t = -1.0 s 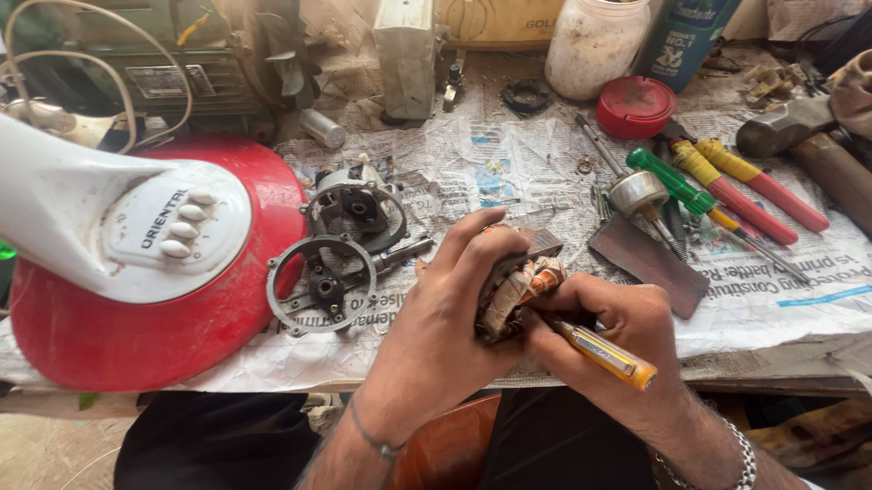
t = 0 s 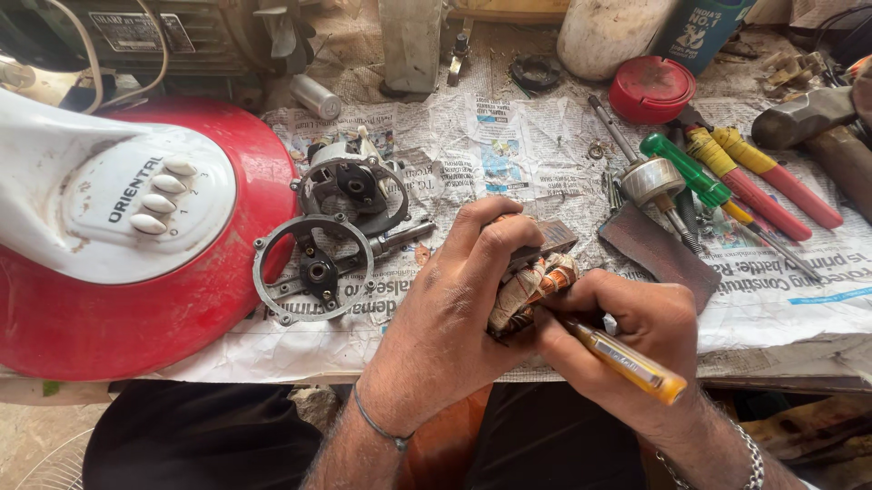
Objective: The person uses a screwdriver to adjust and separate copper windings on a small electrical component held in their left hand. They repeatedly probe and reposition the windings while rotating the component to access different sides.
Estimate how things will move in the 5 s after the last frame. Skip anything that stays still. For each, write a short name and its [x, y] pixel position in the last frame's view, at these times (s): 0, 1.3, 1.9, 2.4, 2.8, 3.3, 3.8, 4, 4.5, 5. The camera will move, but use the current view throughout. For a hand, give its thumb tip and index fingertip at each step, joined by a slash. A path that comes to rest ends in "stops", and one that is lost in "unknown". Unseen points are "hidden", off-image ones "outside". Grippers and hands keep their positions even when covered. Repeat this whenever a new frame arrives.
motor stator with copper windings: [530, 279] [530, 290] [526, 289] [525, 286] [525, 285] [529, 286] [529, 286] [531, 285] [525, 285] [508, 288]
yellow-orange tester screwdriver: [609, 351] [608, 378] [614, 381] [603, 380] [608, 376] [600, 377] [605, 377] [610, 373] [596, 375] [601, 387]
left hand: [543, 335]/[534, 235] [537, 344]/[526, 247] [538, 351]/[517, 247] [532, 345]/[512, 243] [534, 346]/[514, 243] [535, 347]/[519, 246] [535, 345]/[519, 243] [539, 348]/[520, 245] [535, 349]/[511, 241] [534, 344]/[493, 240]
right hand: [536, 317]/[551, 308] [542, 336]/[552, 323] [542, 342]/[548, 321] [529, 341]/[545, 332] [531, 338]/[545, 334] [529, 340]/[549, 340] [534, 335]/[556, 335] [535, 334]/[559, 338] [528, 341]/[546, 329] [529, 348]/[543, 325]

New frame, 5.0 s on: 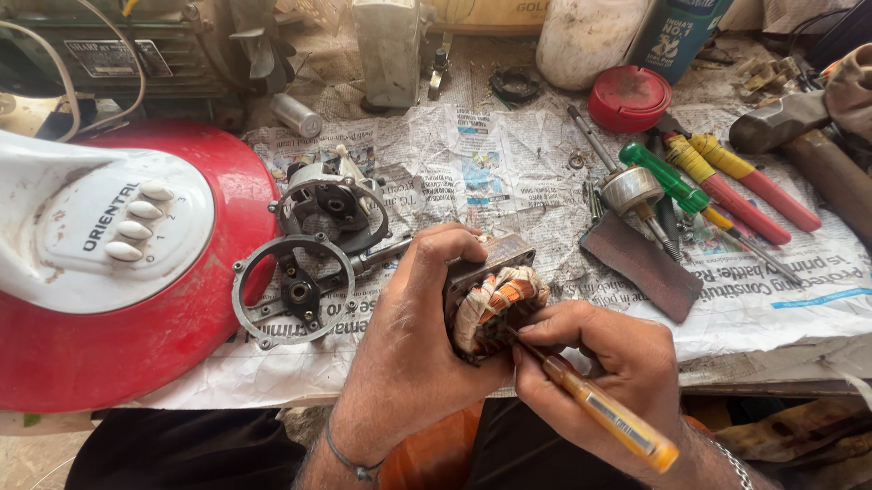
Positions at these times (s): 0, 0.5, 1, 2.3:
motor stator with copper windings: [493, 299] [493, 308] [492, 320] [488, 292]
yellow-orange tester screwdriver: [589, 396] [572, 400] [564, 394] [540, 237]
left hand: [521, 355]/[475, 252] [513, 360]/[470, 257] [522, 363]/[471, 273] [524, 347]/[467, 242]
right hand: [518, 358]/[530, 335] [501, 361]/[525, 348] [531, 386]/[545, 368] [636, 256]/[600, 224]

